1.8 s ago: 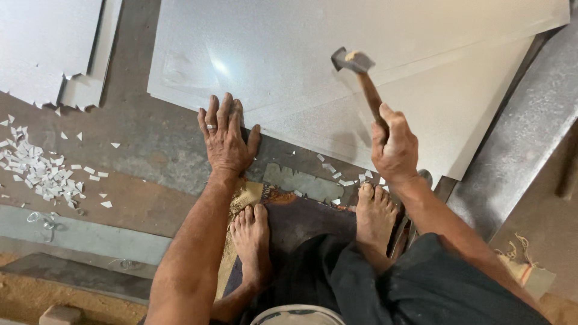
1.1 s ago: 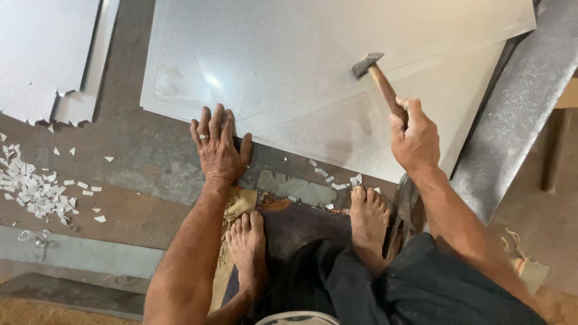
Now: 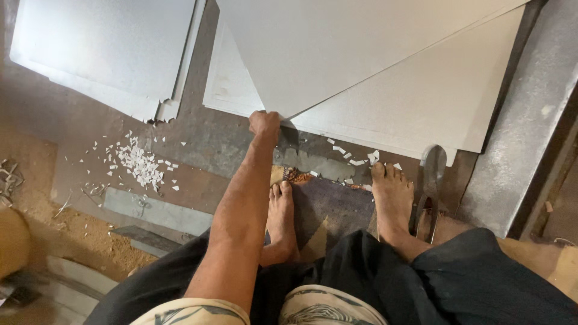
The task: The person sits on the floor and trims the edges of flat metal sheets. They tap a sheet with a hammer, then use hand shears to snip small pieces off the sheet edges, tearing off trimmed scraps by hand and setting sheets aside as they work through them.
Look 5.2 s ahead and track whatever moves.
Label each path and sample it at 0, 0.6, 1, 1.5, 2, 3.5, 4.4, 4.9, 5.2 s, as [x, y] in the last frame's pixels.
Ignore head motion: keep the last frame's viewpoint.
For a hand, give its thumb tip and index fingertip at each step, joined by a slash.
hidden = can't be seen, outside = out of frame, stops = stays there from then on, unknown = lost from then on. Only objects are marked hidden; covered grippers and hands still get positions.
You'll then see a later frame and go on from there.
large silver metal sheet: [339, 38] [345, 29] outside [291, 54] [287, 89] [298, 103] [278, 68] [239, 49] [235, 46]
left hand: [275, 111]/[272, 114] [273, 96]/[271, 107] [161, 69]/[174, 81] [188, 163]/[175, 150] [174, 156]/[164, 147] [169, 151]/[173, 146] [191, 156]/[182, 149] [195, 150]/[188, 145] [194, 151]/[187, 144]
right hand: [383, 185]/[380, 173] [393, 155]/[397, 143] [509, 90]/[463, 81] [452, 118]/[452, 118] [450, 128]/[450, 126] [421, 145]/[420, 138] [361, 100]/[397, 64] [321, 86]/[335, 28] [314, 72]/[332, 10]

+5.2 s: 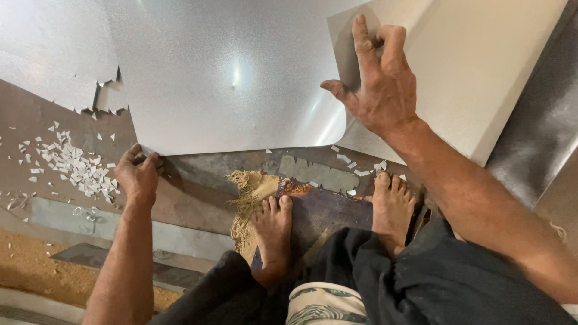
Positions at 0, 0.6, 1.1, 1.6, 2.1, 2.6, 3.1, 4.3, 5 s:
large silver metal sheet: [230, 63] [281, 71] [286, 72] [279, 65] [261, 76] [275, 80] [287, 93] [277, 106] [277, 102]
large dark hand shears: [424, 209] [424, 209] [424, 209] [424, 209] [424, 209] [424, 209] [417, 211] [418, 199] [413, 202]
left hand: [154, 154]/[144, 144] [151, 146]/[144, 151] [184, 120]/[154, 95] [230, 84]/[219, 50] [162, 189]/[148, 187] [373, 139]/[380, 145] [391, 160]/[396, 163] [394, 154]/[397, 155] [391, 154]/[398, 159]
right hand: [323, 90]/[362, 21] [434, 130]/[469, 118] [408, 135]/[416, 127] [401, 126]/[404, 125] [394, 135]/[395, 135] [402, 169]/[398, 162] [361, 191]/[369, 179] [366, 195]/[374, 190] [393, 233]/[399, 228]

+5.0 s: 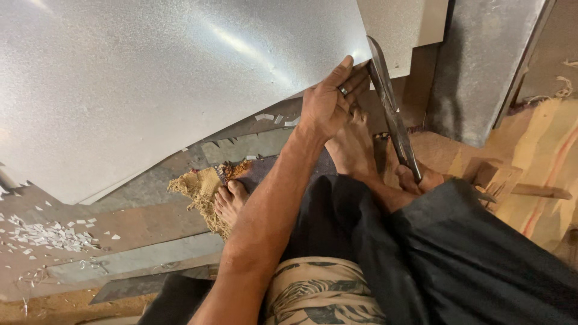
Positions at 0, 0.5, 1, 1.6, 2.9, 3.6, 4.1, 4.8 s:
large silver metal sheet: [172, 72] [166, 61] [164, 48] [151, 40] [119, 20] [122, 17] [121, 19] [135, 23]
large dark hand shears: [391, 110] [387, 99] [386, 96] [379, 86] [368, 71] [367, 71] [370, 61] [368, 52]
left hand: [343, 64]/[357, 63] [341, 64]/[354, 62] [350, 72]/[357, 51] [325, 62]/[338, 40] [331, 70]/[341, 47] [338, 81]/[349, 60] [345, 89]/[355, 68] [349, 98]/[359, 80]
right hand: [379, 154]/[385, 145] [328, 127]/[332, 114] [327, 115]/[335, 102] [323, 122]/[323, 106] [372, 127]/[374, 125] [372, 130]/[373, 125] [377, 122]/[375, 117] [373, 116]/[371, 110]

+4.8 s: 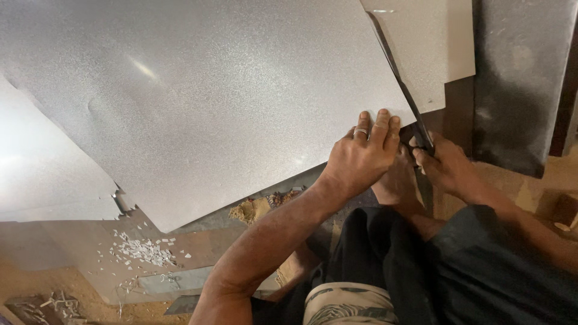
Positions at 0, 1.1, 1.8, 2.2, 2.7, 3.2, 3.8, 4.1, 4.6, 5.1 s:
large silver metal sheet: [212, 95] [217, 97] [219, 95] [221, 95] [220, 86] [186, 87] [186, 87] [186, 87] [189, 143] [217, 116]
large dark hand shears: [405, 92] [410, 80] [411, 75] [413, 74] [409, 65] [415, 135] [427, 155] [409, 169] stops
left hand: [385, 136]/[393, 119] [403, 156]/[409, 136] [410, 168]/[416, 150] [408, 178]/[418, 159] [402, 157]/[414, 139] [377, 59]/[380, 25] [227, 192]/[225, 190] [186, 262]/[184, 261] [147, 212]/[145, 215] [168, 215]/[162, 218]
right hand: [416, 150]/[415, 144] [420, 135]/[415, 118] [417, 142]/[412, 122] [418, 135]/[415, 128] [415, 135]/[414, 104] [361, 157]/[360, 147] [345, 158]/[346, 151] [373, 118]/[373, 108] [365, 145]/[371, 143] [400, 69]/[405, 55]

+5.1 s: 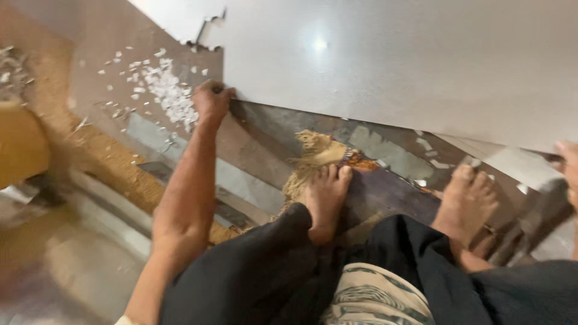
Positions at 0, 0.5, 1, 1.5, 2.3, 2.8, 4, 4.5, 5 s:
large silver metal sheet: [397, 54] [393, 59] [385, 74] [371, 70] [379, 75] [368, 77] [409, 38] [416, 46] [407, 45]
notched grey metal template: [391, 154] [391, 154] [391, 154] [391, 154] [391, 154] [391, 154] [496, 124] stops
left hand: [233, 91]/[223, 87] [223, 102]/[215, 85] [230, 100]/[224, 92] [216, 86]/[212, 62] [211, 68]/[205, 61] [212, 72]/[204, 64] [474, 119]/[493, 106] [474, 136]/[504, 120] [480, 135]/[506, 122]
right hand: [545, 154]/[560, 148] [550, 155]/outside [542, 156]/outside [535, 148]/[572, 126] [498, 162]/[503, 158] [532, 154]/[552, 130] [514, 151]/[543, 134] [520, 147]/[540, 135] [522, 149]/[537, 137]

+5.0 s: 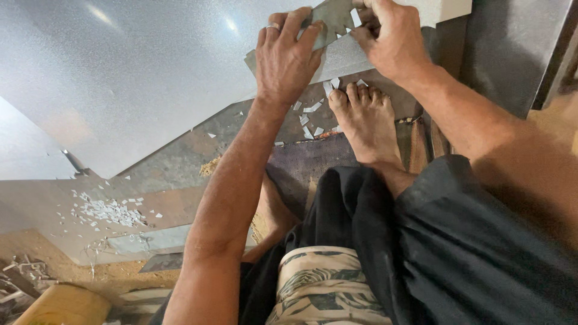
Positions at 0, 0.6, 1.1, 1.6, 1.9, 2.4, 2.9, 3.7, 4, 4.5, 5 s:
large silver metal sheet: [154, 63] [157, 70] [181, 98] [189, 85] [190, 81] [178, 68] [188, 63] stops
large dark hand shears: [436, 135] [436, 135] [436, 135] [436, 135] [436, 135] [425, 100] [417, 73] [394, 54] [396, 53] [389, 44] [390, 34]
notched grey metal template: [312, 31] [299, 38] [303, 39] [300, 39] [303, 37] [303, 36] [310, 14] [309, 13] [308, 13] [311, 4] [316, 3]
left hand: [316, 50]/[318, 24] [314, 41]/[332, 38] [329, 35]/[345, 29] [328, 37]/[341, 34] [329, 36]/[342, 34] [325, 38]/[338, 35] [336, 10]/[349, 10] [339, 8]/[351, 12] [338, 10]/[351, 11] outside outside
right hand: [360, 30]/[357, 10] [356, 22]/outside [374, 28]/[383, 9] [367, 31]/[368, 6] [377, 47]/[382, 1] [352, 111]/[352, 102] [356, 109]/[357, 103] [401, 112]/[400, 104] [405, 111]/[408, 106] [409, 127]/[404, 79] [408, 110]/[405, 74]

